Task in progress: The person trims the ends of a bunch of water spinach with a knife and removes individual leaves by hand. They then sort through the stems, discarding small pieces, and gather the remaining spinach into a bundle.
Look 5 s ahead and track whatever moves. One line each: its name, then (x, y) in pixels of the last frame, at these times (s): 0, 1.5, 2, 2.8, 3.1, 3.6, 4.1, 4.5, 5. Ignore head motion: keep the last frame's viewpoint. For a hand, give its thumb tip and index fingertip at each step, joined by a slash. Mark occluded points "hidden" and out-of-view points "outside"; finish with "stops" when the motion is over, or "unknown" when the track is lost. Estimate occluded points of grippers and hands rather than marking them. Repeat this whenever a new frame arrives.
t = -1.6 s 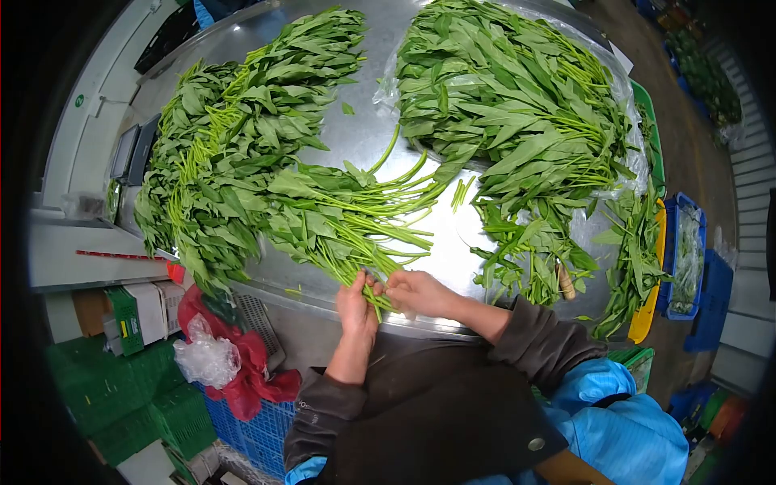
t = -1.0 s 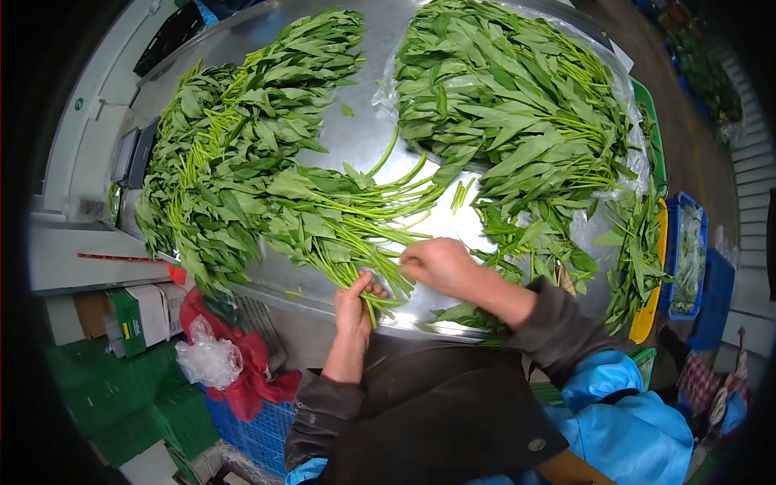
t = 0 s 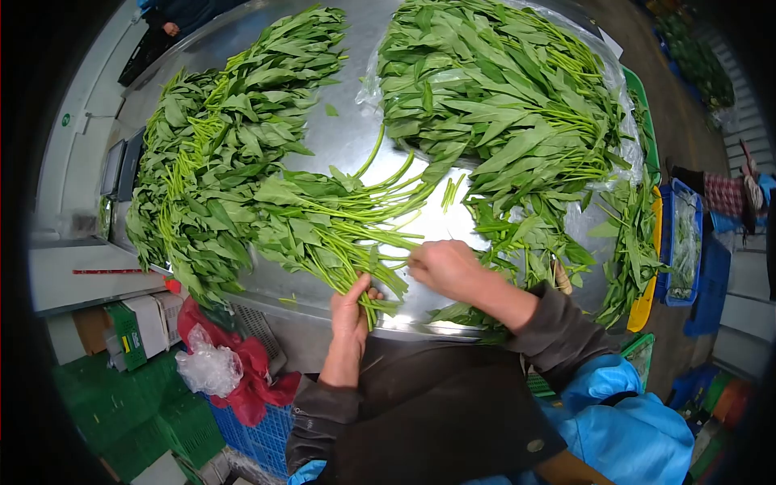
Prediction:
bunch of water spinach: (327, 233) (325, 225) (318, 233) (343, 260) (215, 297) (212, 259) (344, 235) stops
left hand: (364, 275)/(360, 272) (361, 273)/(359, 270) (358, 277)/(354, 262) (362, 340)/(358, 319) (255, 368)/(245, 344) (302, 296)/(291, 281) (376, 297)/(378, 280) (380, 300)/(392, 278) (388, 307)/(399, 282)
right hand: (413, 270)/(422, 268) (357, 174)/(356, 151) (351, 270)/(363, 249) (393, 324)/(388, 296) (439, 277)/(437, 259) (364, 256)/(363, 248) (385, 291)/(380, 272) (401, 300)/(399, 280) (405, 294)/(403, 279)

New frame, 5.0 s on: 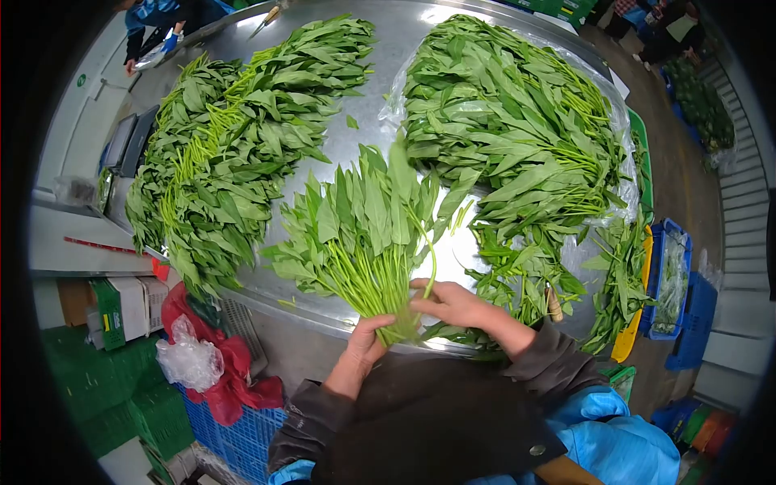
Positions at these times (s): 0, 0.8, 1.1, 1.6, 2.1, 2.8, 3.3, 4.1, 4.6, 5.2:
bunch of water spinach: (361, 245) (364, 244) (364, 243) (365, 243) (367, 242) (366, 243) (368, 239) (379, 232) (383, 231) (391, 234)
left hand: (392, 318)/(403, 296) (392, 317)/(398, 295) (396, 317)/(398, 294) (396, 316)/(405, 297) (392, 316)/(402, 300) (395, 317)/(400, 297) (389, 322)/(393, 300) (408, 327)/(404, 304) (414, 326)/(409, 301) (417, 330)/(413, 303)
right hand: (411, 307)/(409, 293) (413, 310)/(409, 298) (410, 306)/(408, 301) (444, 281)/(449, 278) (416, 297)/(423, 299) (436, 302)/(440, 305) (415, 287)/(413, 289) (412, 286)/(413, 289) (415, 288)/(414, 288) (421, 295)/(419, 306)

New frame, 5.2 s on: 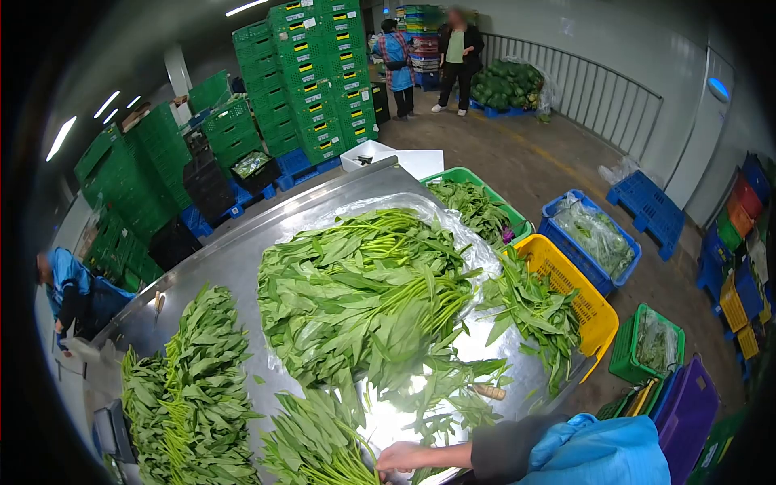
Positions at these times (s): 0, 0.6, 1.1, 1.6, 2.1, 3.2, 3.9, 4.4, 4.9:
bunch of water spinach: (318, 446) (318, 445) (320, 448) (323, 452) (326, 456) (320, 479) (328, 483) outside outside
right hand: (375, 465)/(385, 470) (375, 468)/(388, 473) (386, 483)/(392, 476) unknown

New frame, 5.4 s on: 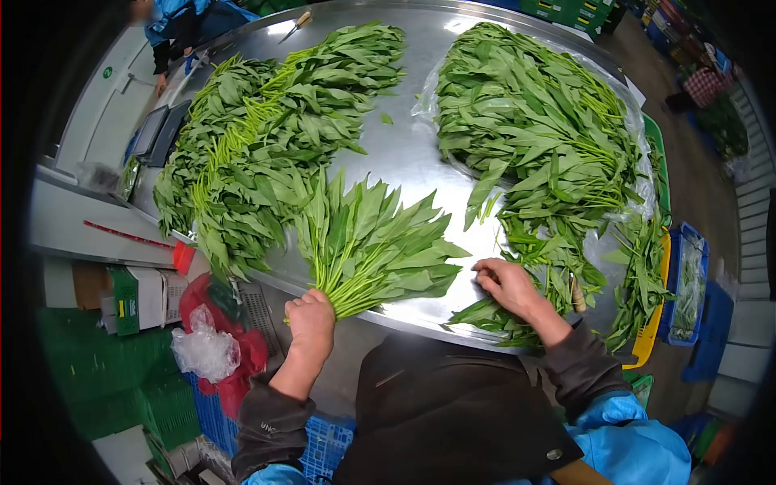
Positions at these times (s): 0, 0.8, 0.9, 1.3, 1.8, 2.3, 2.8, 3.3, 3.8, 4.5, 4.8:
bunch of water spinach: (361, 249) (356, 245) (355, 243) (357, 243) (359, 243) (364, 252) (371, 250) (371, 249) (369, 247) (380, 212) (387, 222)
left hand: (314, 308)/(310, 300) (321, 313)/(311, 297) (322, 313)/(312, 296) (325, 313)/(316, 295) (324, 315)/(315, 296) (322, 315)/(314, 296) (321, 314)/(314, 295) (323, 324)/(317, 302) (324, 325)/(322, 308) (394, 313)/(380, 286) (409, 305)/(395, 285)
right hand: (481, 280)/(480, 270) (347, 276)/(343, 269) (339, 277)/(334, 269) (335, 284)/(336, 275) (341, 299)/(342, 295) (484, 215)/(476, 208) (425, 301)/(419, 288) (363, 319)/(362, 314) (362, 317)/(354, 312) (388, 279)/(381, 269) (395, 276)/(394, 266)

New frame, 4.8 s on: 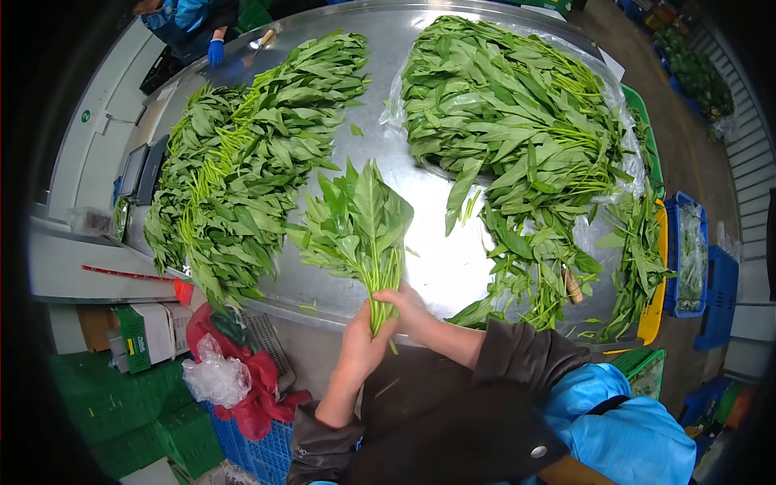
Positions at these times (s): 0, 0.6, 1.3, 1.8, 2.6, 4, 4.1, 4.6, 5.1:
bunch of water spinach: (364, 240) (367, 248) (369, 243) (370, 240) (375, 240) (356, 253) (361, 244) (315, 124) outside
left hand: (395, 321)/(380, 301) (359, 329)/(371, 335) (404, 332)/(366, 301) (387, 310)/(393, 295) (387, 296)/(391, 288) (360, 332)/(367, 305) (337, 331)/(349, 299) (167, 214)/(172, 209) (183, 275)/(186, 284)
right hand: (378, 293)/(378, 282) (374, 292)/(375, 285) (377, 300)/(376, 287) (393, 288)/(422, 248) (394, 279)/(400, 264) (381, 300)/(298, 270) (358, 294)/(277, 269) (231, 102)/(212, 80) (278, 8)/(263, 5)

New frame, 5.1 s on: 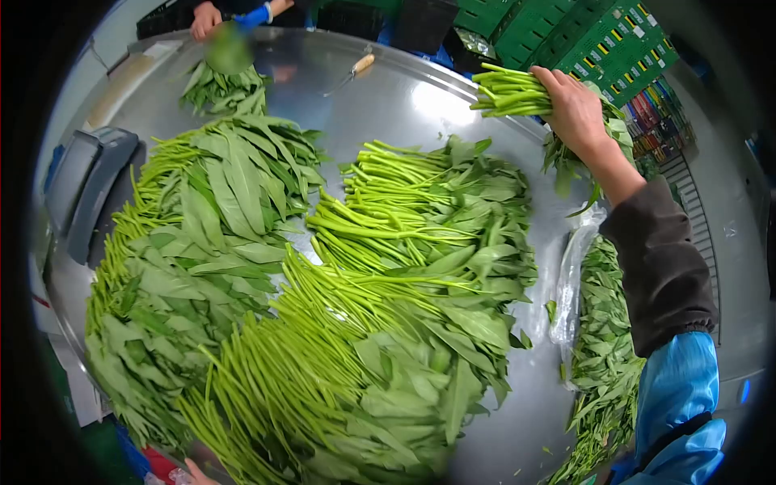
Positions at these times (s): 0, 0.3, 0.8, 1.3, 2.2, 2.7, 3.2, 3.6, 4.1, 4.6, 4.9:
bunch of water spinach: (560, 112) (451, 136) (448, 126) stops
curved knife with wooden handle: (608, 433) (608, 433) (608, 433) (608, 433) (618, 431) (570, 456) (607, 428) stops
small heap of leaf and stem scraps: (590, 438) (590, 438) (590, 438) (590, 438) (590, 438) (605, 448) (653, 404) stops
left hand: (191, 461)/(191, 464) (191, 466)/(187, 463) (182, 457)/(172, 454) outside (612, 422)/(608, 410) (573, 446)/(574, 436) (615, 417)/(615, 411) (643, 403)/(652, 396) (630, 411)/(645, 396) (624, 387)/(636, 370) (651, 385)/(666, 366)
right hand: (541, 102)/(532, 71) (397, 151)/(418, 117) (541, 332)/(546, 312) outside/(554, 481) (621, 445)/(615, 443) (584, 456)/(573, 462) (612, 438)/(609, 438) (648, 404)/(653, 399) (647, 375)/(648, 372) (660, 370)/(657, 366) (642, 378)/(630, 381)

